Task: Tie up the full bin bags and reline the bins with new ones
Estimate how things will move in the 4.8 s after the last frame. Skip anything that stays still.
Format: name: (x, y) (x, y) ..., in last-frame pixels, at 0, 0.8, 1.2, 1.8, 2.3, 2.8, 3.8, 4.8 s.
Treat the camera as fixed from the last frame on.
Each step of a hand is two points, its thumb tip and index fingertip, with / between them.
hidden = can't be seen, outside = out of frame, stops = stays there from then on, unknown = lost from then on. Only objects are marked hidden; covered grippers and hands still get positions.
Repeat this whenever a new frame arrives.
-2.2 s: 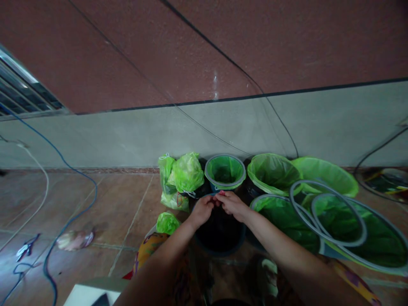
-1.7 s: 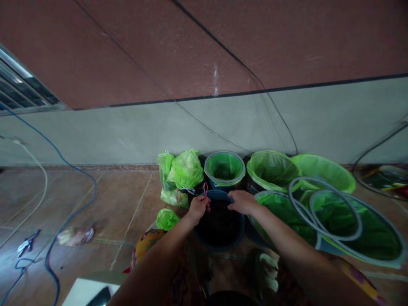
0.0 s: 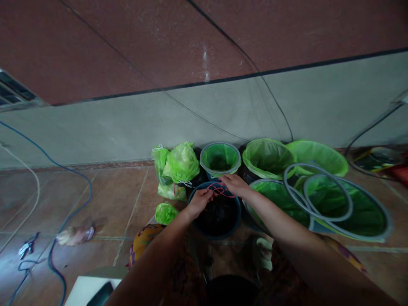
left hand: (214, 190)/(215, 197) (212, 200)/(217, 200) (211, 197)/(218, 196) (209, 192)/(210, 196) (205, 191)/(207, 201) (183, 172)/(196, 187) (215, 206)/(204, 201) (193, 194)/(195, 198)
right hand: (219, 177)/(218, 186) (217, 199)/(217, 201) (215, 196)/(208, 199) (216, 190)/(214, 192) (223, 189)/(223, 192) (224, 192)/(221, 196) (216, 196)/(211, 191) unknown

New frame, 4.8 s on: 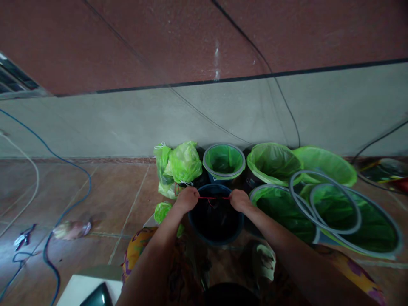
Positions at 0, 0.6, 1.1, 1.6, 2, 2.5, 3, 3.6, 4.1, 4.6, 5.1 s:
left hand: (196, 196)/(198, 201) (211, 184)/(211, 176) (219, 193)/(218, 196) (218, 200)/(221, 205) (216, 196)/(217, 203) (214, 199)/(216, 199) (215, 198)/(217, 198) (212, 193)/(215, 193) (210, 197)/(214, 200) (211, 221)/(207, 197) (213, 206)/(215, 205)

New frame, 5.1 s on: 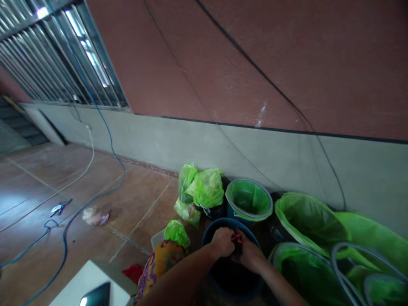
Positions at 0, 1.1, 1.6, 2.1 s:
black bin bag with red drawstring: (235, 262) (162, 195) (162, 200) (161, 204)
left hand: (232, 244)/(234, 244) (147, 186)/(142, 186) unknown

